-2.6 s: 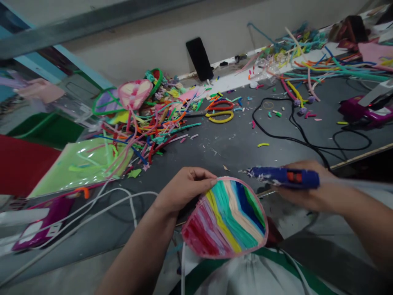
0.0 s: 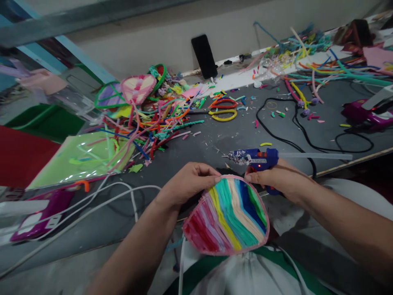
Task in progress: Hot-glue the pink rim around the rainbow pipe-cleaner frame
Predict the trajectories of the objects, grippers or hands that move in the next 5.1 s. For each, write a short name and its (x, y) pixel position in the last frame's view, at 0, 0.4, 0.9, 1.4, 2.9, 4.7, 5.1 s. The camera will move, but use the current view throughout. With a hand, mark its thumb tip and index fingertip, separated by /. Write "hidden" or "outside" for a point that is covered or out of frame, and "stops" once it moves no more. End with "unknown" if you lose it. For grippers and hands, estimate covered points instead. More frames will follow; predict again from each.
blue hot glue gun: (258, 159) (256, 159) (255, 160) (254, 160) (250, 160) hidden (249, 162)
right hand: (245, 179)/(248, 177) (245, 179)/(247, 178) (243, 180)/(245, 179) (240, 180)/(241, 177) (242, 182)/(240, 179) unknown

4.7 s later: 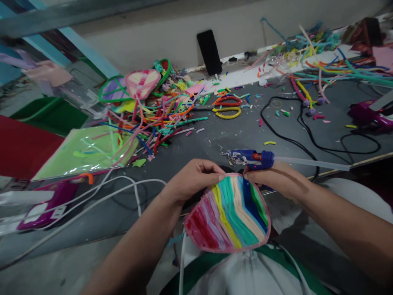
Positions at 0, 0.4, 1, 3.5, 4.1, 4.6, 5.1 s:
rainbow pipe-cleaner frame with pink rim: (230, 213) (230, 213) (230, 214) (230, 220) (231, 227) (229, 233) (222, 220)
left hand: (228, 178)/(227, 179) (227, 178)/(227, 179) (228, 177)/(227, 179) (229, 181)/(229, 182) (229, 185)/(229, 183) (231, 191)/(232, 187) (231, 181)/(232, 180)

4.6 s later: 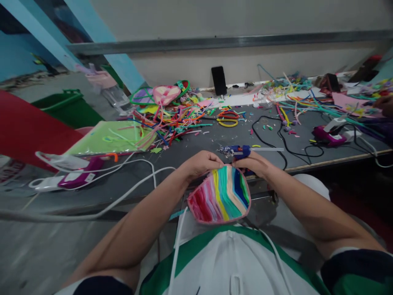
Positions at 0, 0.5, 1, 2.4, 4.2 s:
rainbow pipe-cleaner frame with pink rim: (221, 196) (217, 186) stops
blue hot glue gun: (239, 152) (242, 149) (240, 151) (241, 151) (260, 157)
right hand: (233, 166)/(235, 165) (235, 162)/(235, 163) (234, 162)/(234, 163) (233, 161)/(235, 163) (257, 170)/(257, 167)

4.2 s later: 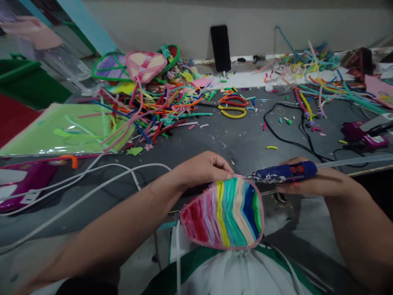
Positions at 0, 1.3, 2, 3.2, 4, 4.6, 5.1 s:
rainbow pipe-cleaner frame with pink rim: (225, 214) (236, 223) (233, 221) (228, 213) (237, 218) (257, 190) (213, 187)
blue hot glue gun: (287, 173) (266, 162) (264, 161) (269, 158) (274, 162) (286, 119) (249, 124)
left hand: (234, 178)/(235, 181) (245, 186)/(242, 187) (246, 177)/(239, 178) (225, 179)/(220, 179) (234, 185)/(232, 187) (249, 159)/(247, 162) (211, 154)/(209, 154)
right hand: (283, 194)/(281, 187) (255, 187)/(257, 182) (255, 183)/(256, 179) (254, 179)/(255, 176) (262, 184)/(262, 180) (280, 145)/(280, 145) (239, 150)/(241, 140)

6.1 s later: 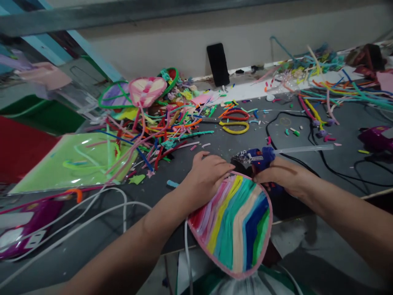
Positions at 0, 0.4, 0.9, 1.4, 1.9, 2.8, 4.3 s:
rainbow pipe-cleaner frame with pink rim: (232, 224) (234, 224) (235, 225) (234, 227) (233, 229) (229, 234) (230, 235)
left hand: (227, 175)/(236, 170) (233, 179)/(234, 182) (235, 175)/(236, 179) (231, 178)/(233, 182) (234, 179)/(231, 181) (234, 185)/(233, 190) (231, 187)/(231, 190)

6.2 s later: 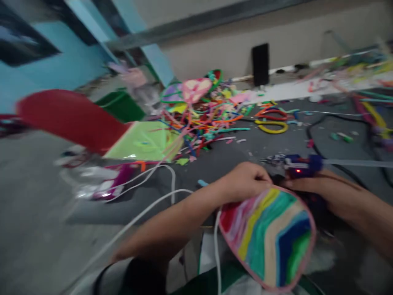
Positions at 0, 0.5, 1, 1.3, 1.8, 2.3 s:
rainbow pipe-cleaner frame with pink rim: (269, 235) (272, 236) (273, 237) (273, 238) (274, 239) (262, 211)
left hand: (274, 187)/(274, 192) (276, 189)/(275, 194) (280, 189)/(276, 195) (283, 181)/(272, 194) (284, 193)/(277, 197) (266, 173)/(262, 176)

